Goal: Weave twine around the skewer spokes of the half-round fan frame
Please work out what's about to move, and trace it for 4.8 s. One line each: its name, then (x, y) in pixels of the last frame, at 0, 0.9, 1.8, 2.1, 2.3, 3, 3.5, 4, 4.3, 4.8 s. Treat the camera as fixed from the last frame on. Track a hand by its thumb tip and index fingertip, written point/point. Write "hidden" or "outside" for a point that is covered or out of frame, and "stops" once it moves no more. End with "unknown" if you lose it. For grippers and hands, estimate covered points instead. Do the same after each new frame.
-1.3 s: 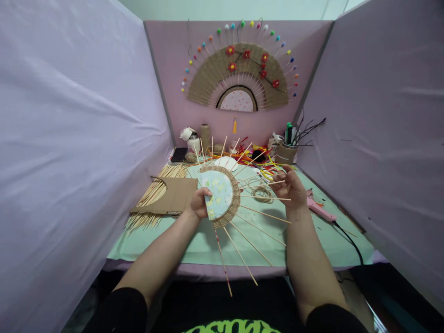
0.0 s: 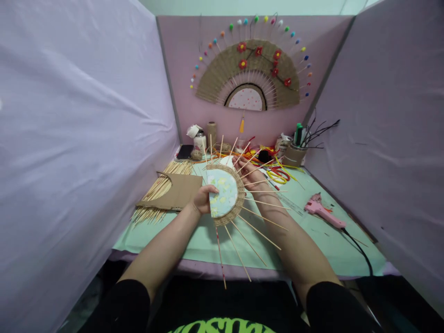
half-round fan frame with skewer spokes: (225, 192) (223, 193) (224, 195) (222, 192) (221, 190) (227, 202) (227, 207) (227, 209) (228, 210) (230, 212)
loose coil of jute twine: hidden hidden (256, 195) (263, 194) (267, 193) (269, 194) (271, 196) (265, 194) (261, 193) (260, 192)
left hand: (216, 193)/(233, 181) (214, 195)/(231, 180) (215, 195)/(234, 182) (214, 191)/(232, 178) (213, 189)/(231, 177) (221, 200)/(238, 194) (223, 193)/(232, 194) (221, 196)/(233, 196) (222, 197)/(235, 198) (224, 200)/(238, 201)
right hand: (236, 161)/(240, 156) (236, 171)/(238, 168) (243, 166)/(245, 164) (258, 161)/(259, 159) (278, 156)/(278, 154) (242, 166)/(244, 160) (236, 168)/(239, 163) (249, 163)/(252, 158) (271, 156)/(272, 153) (257, 160)/(258, 153)

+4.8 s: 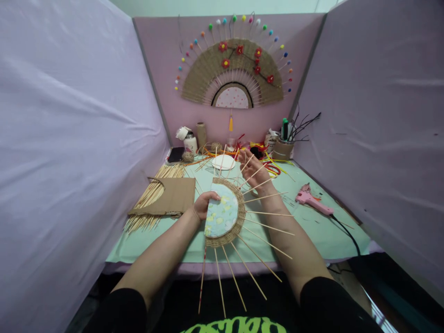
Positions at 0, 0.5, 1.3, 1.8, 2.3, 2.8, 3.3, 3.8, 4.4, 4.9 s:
half-round fan frame with skewer spokes: (224, 211) (225, 212) (228, 212) (228, 211) (229, 213) (228, 212) (229, 213) (229, 211) (231, 215) (221, 201)
loose coil of jute twine: (253, 189) (259, 189) (262, 192) (252, 193) (254, 190) (250, 186) (252, 182) (252, 183) (250, 187) hidden
left hand: (218, 199)/(231, 199) (221, 196)/(231, 197) (222, 185)/(237, 189) (223, 187)/(237, 191) (224, 189)/(237, 194) (225, 189)/(237, 194) (225, 187)/(238, 191) (223, 180)/(229, 174) (231, 187)/(234, 181) (214, 175)/(214, 170)
right hand: (246, 157)/(248, 150) (220, 176)/(219, 166) (228, 167)/(229, 159) (239, 159)/(241, 153) (243, 148)/(244, 142) (236, 145)/(234, 140) (206, 181)/(201, 175) (212, 175)/(208, 169) (239, 152)/(241, 149) (238, 153)/(239, 153)

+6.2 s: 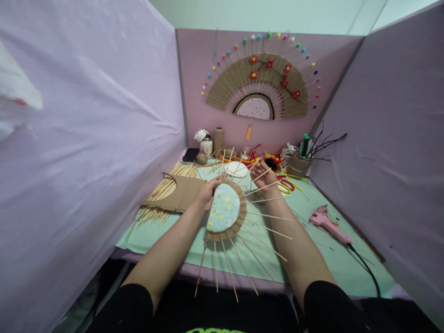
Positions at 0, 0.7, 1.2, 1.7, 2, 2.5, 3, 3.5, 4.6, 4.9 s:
half-round fan frame with skewer spokes: (225, 209) (228, 209) (221, 198) (224, 200) (223, 202) (234, 207) (228, 205) stops
loose coil of jute twine: (253, 193) (257, 195) (259, 198) (255, 199) hidden hidden hidden (256, 199) (263, 197) (262, 197)
left hand: (222, 182)/(226, 175) (224, 184)/(227, 177) (210, 175)/(210, 167) (213, 176)/(215, 170) (214, 179)/(216, 177) (229, 184)/(228, 182) (225, 180)/(223, 178) (226, 184)/(228, 180) stops
right hand: (259, 161)/(261, 162) (264, 157)/(264, 163) (239, 188)/(239, 189) (233, 185)/(227, 175) (228, 187)/(225, 181) (234, 180)/(234, 180) (232, 184)/(232, 181) (238, 183)/(237, 183) (263, 160)/(262, 157) (263, 159)/(262, 159)

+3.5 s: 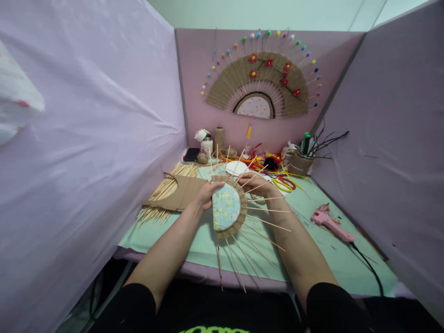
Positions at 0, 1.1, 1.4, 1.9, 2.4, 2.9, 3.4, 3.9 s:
half-round fan frame with skewer spokes: (228, 206) (229, 207) (227, 206) (222, 198) (220, 196) (219, 199) stops
loose coil of jute twine: (257, 198) (264, 196) (263, 196) (259, 200) (256, 198) (259, 200) (261, 199) (266, 197)
left hand: (226, 183)/(228, 180) (227, 184)/(229, 178) (224, 183)/(227, 180) (215, 176)/(219, 171) (209, 175)/(215, 172) (209, 178)/(216, 171) (204, 179)/(212, 176) (206, 181)/(215, 178)
right hand: (239, 183)/(237, 182) (264, 158)/(262, 156) (264, 158)/(263, 158) (239, 191)/(240, 190) (235, 189)/(233, 185) (243, 189)/(244, 186) (257, 175)/(255, 172) (271, 158)/(268, 160)

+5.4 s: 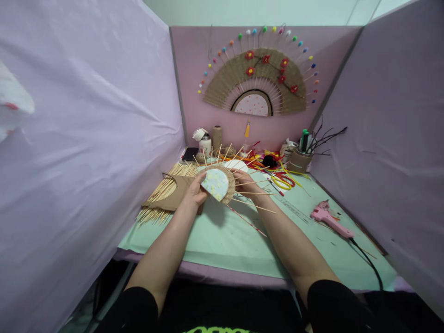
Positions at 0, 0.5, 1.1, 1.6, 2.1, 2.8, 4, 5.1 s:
half-round fan frame with skewer spokes: (217, 184) (211, 179) (205, 177) (208, 178) (206, 178) (207, 178) (207, 177) (197, 172)
left hand: (208, 173)/(211, 169) (212, 177)/(212, 169) (207, 175)/(207, 166) (210, 177)/(210, 168) (209, 176)/(208, 168) (207, 174)/(206, 166) (203, 171)/(208, 165) (198, 179)/(198, 161)
right hand: (226, 175)/(226, 172) (227, 175)/(226, 169) (242, 173)/(241, 171) (257, 161)/(258, 158) (258, 159)/(258, 164) (230, 192)/(228, 194) (226, 173)/(225, 172) (235, 179)/(234, 181)

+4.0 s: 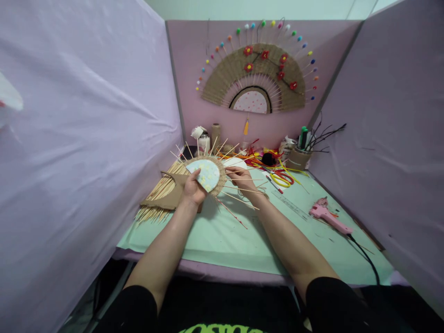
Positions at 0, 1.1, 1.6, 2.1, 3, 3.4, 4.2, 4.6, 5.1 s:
half-round fan frame with skewer spokes: (206, 175) (195, 170) (189, 169) (196, 171) (205, 173) (201, 172) (197, 171) (203, 173) (203, 172)
loose coil of jute twine: (258, 191) (260, 199) hidden hidden (245, 193) (243, 196) (247, 194) (252, 185) (252, 184)
left hand: (202, 169)/(207, 163) (197, 177)/(197, 159) (191, 175)/(196, 157) (197, 179)/(199, 158) (206, 181)/(208, 163) (203, 179)/(204, 162) (201, 177)/(201, 162) (207, 177)/(214, 165) (208, 176)/(213, 164)
right hand: (225, 171)/(224, 170) (234, 177)/(233, 180) unknown

